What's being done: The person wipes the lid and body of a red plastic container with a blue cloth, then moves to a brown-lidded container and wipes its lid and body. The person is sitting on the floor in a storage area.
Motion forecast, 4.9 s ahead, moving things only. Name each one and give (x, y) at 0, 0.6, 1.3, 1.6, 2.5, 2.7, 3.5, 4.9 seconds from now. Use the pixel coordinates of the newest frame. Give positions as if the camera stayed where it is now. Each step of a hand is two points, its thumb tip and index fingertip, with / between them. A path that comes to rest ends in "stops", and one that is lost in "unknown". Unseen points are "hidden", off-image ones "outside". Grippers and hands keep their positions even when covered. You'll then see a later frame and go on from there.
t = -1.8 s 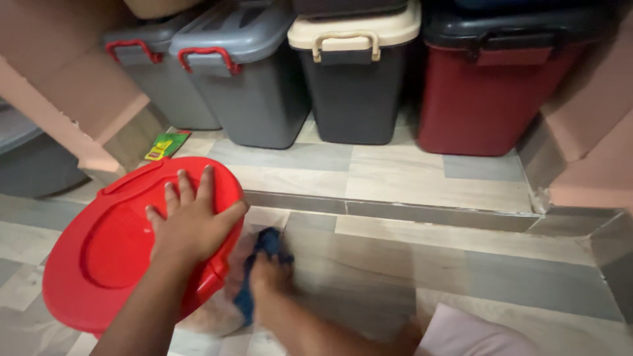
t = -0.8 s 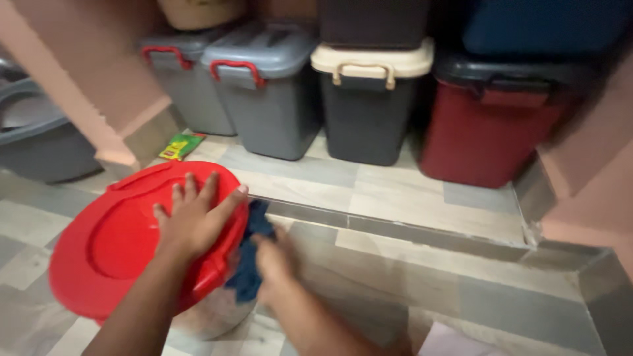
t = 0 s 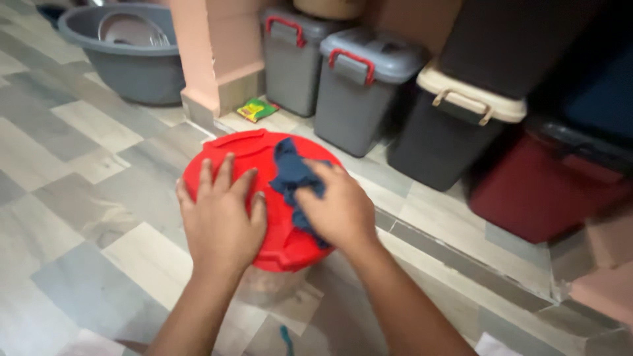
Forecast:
clear plastic container with red lid: (265, 213) (251, 207) (261, 200) (264, 203) (260, 199) (262, 200) (256, 201) (269, 199)
blue cloth: (299, 186) (258, 160) (273, 151) (212, 161) (281, 138) (269, 144) (283, 177) (278, 176)
left hand: (259, 200)/(250, 171) (221, 208)/(195, 154) (229, 201)/(178, 154) (223, 201)/(177, 159) (222, 197)/(184, 167) (217, 187)/(185, 165) (223, 180)/(179, 143) (231, 193)/(221, 149)
right hand: (297, 191)/(301, 167) (249, 167)/(260, 138) (280, 161)/(266, 123) (219, 179)/(199, 151) (285, 149)/(285, 123) (263, 157)/(273, 132) (296, 191)/(283, 171) (280, 202)/(283, 172)

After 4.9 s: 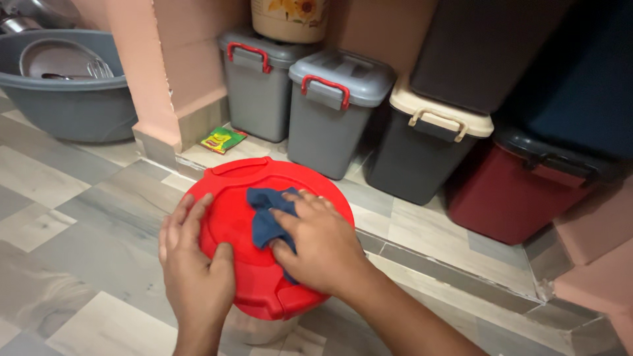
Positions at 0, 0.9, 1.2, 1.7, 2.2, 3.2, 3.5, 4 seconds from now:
clear plastic container with red lid: (267, 247) (272, 247) (271, 249) (271, 242) (272, 247) (274, 236) (280, 237) (272, 234)
blue cloth: (272, 220) (216, 213) (239, 253) (237, 193) (295, 221) (223, 225) (300, 213) (244, 196)
left hand: (223, 246)/(207, 198) (205, 226)/(176, 196) (206, 230)/(178, 201) (205, 243)/(187, 209) (209, 241)/(208, 213) (208, 237)/(184, 212) (219, 238)/(207, 208) (217, 231)/(189, 207)
right hand: (278, 248)/(277, 213) (215, 238)/(222, 213) (252, 272)/(242, 251) (240, 210)/(245, 190) (289, 230)/(309, 221) (228, 254)/(217, 231) (310, 238)/(299, 218) (239, 220)/(240, 189)

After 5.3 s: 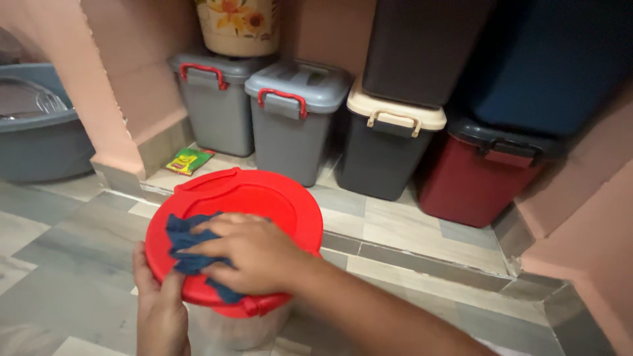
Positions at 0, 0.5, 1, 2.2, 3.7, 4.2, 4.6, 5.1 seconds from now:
clear plastic container with red lid: (235, 252) (235, 249) (212, 231) (203, 219) (204, 215) (211, 216) (177, 205) (122, 221)
blue cloth: (198, 247) (307, 210) (281, 192) (212, 165) (147, 184) (255, 189) (243, 192) (199, 203)
left hand: (179, 261)/(145, 243) (178, 259)/(141, 238) (221, 253)/(191, 227) (234, 205)/(201, 175) (183, 176)/(155, 170) (212, 188)/(174, 182) (204, 197)/(163, 188) (177, 214)/(157, 202)
right hand: (214, 275)/(185, 259) (301, 218)/(309, 196) (277, 210)/(281, 190) (217, 180)/(212, 143) (157, 207)/(150, 178) (265, 203)/(255, 177) (235, 216)/(250, 179) (181, 216)/(209, 182)

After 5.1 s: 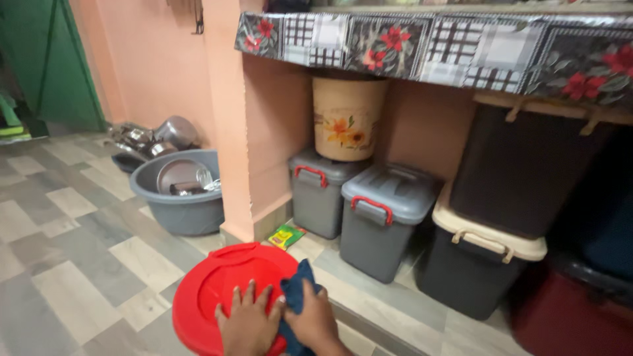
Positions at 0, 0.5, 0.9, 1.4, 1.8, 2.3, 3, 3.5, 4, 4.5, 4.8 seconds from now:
clear plastic container with red lid: (242, 300) (245, 311) (264, 320) (291, 339) (296, 336) (291, 333) (293, 330) (297, 329) (353, 251) (403, 147) (398, 141)
blue cloth: (297, 297) (307, 327) outside outside outside (347, 332) outside outside (418, 312) (418, 159) (406, 116)
left hand: (280, 303)/(266, 287) (288, 315)/(269, 291) (303, 327)/(289, 301) outside/(327, 343) outside/(328, 338) (325, 333)/(306, 301) (324, 329)/(308, 297) (279, 343)/(257, 334) (329, 258)/(309, 231) (388, 122)/(367, 115) (395, 132)/(375, 125)
right hand: (282, 306)/(306, 278) (294, 314)/(314, 298) (304, 331)/(301, 326) (348, 347)/(342, 342) (359, 344)/(386, 329) (343, 350)/(351, 319) (347, 323)/(353, 321) (350, 342)/(341, 338) (422, 269)/(399, 261) (449, 123)/(452, 132) (439, 85)/(434, 106)

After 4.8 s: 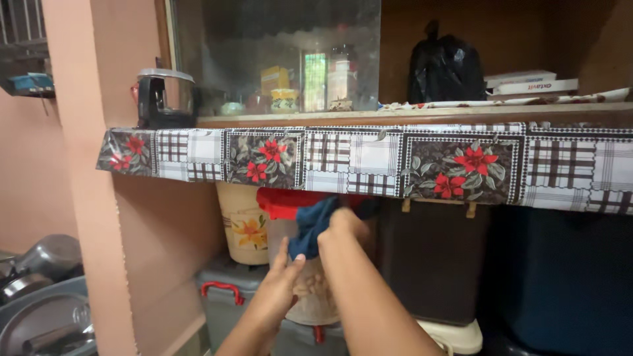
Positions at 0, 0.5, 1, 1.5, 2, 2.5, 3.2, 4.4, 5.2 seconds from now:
clear plastic container with red lid: (312, 255) (323, 246) stops
blue cloth: (316, 225) (329, 219) (315, 327) (318, 328) (253, 244) (253, 223) (255, 205) outside outside
cream floral container with brown lid: (244, 223) (244, 223) (244, 223) (244, 223) (244, 223) (198, 202) (147, 201) outside outside
left hand: (302, 254)/(284, 242) (288, 276)/(277, 264) (292, 299)/(292, 295) (279, 312)/(274, 306) (237, 255)/(227, 217) (234, 231)/(229, 196) (182, 229)/(172, 191) outside outside
right hand: (342, 194)/(343, 212) (353, 188)/(359, 195) (311, 345)/(308, 305) (326, 333)/(310, 311) (264, 240)/(255, 221) (246, 195)/(242, 182) (236, 205)/(230, 197) outside outside

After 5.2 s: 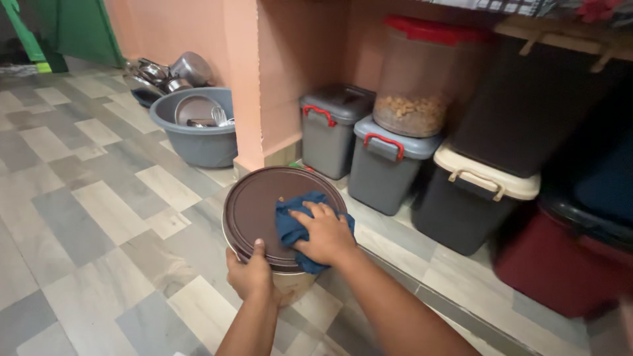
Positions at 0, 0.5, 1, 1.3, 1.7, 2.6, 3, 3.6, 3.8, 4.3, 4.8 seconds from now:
blue cloth: (302, 227) (301, 261) (303, 267) (307, 263) (302, 268) (333, 279) (334, 279) (332, 242) (309, 219) (280, 289) (301, 212)
cream floral container with brown lid: (282, 232) (287, 263) (286, 259) (284, 260) (284, 260) (289, 267) (290, 274) (290, 269) (292, 266) stops
left hand: (260, 242)/(231, 244) (253, 267)/(212, 255) (254, 259)/(235, 238) (251, 269)/(245, 246) (251, 274)/(238, 253) (305, 295)/(262, 273) (279, 229)/(250, 212) (280, 223)/(248, 206) (284, 227)/(247, 204) (264, 216)/(232, 199) (279, 227)/(243, 207)
right hand: (294, 247)/(292, 212) (290, 280)/(289, 243) (292, 322)/(288, 246) (300, 305)/(287, 247) (282, 315)/(284, 254) (341, 309)/(323, 277) (366, 303)/(319, 273) (334, 245)/(341, 208) (312, 220)/(316, 193) (263, 263)/(253, 245) (303, 211)/(303, 194)

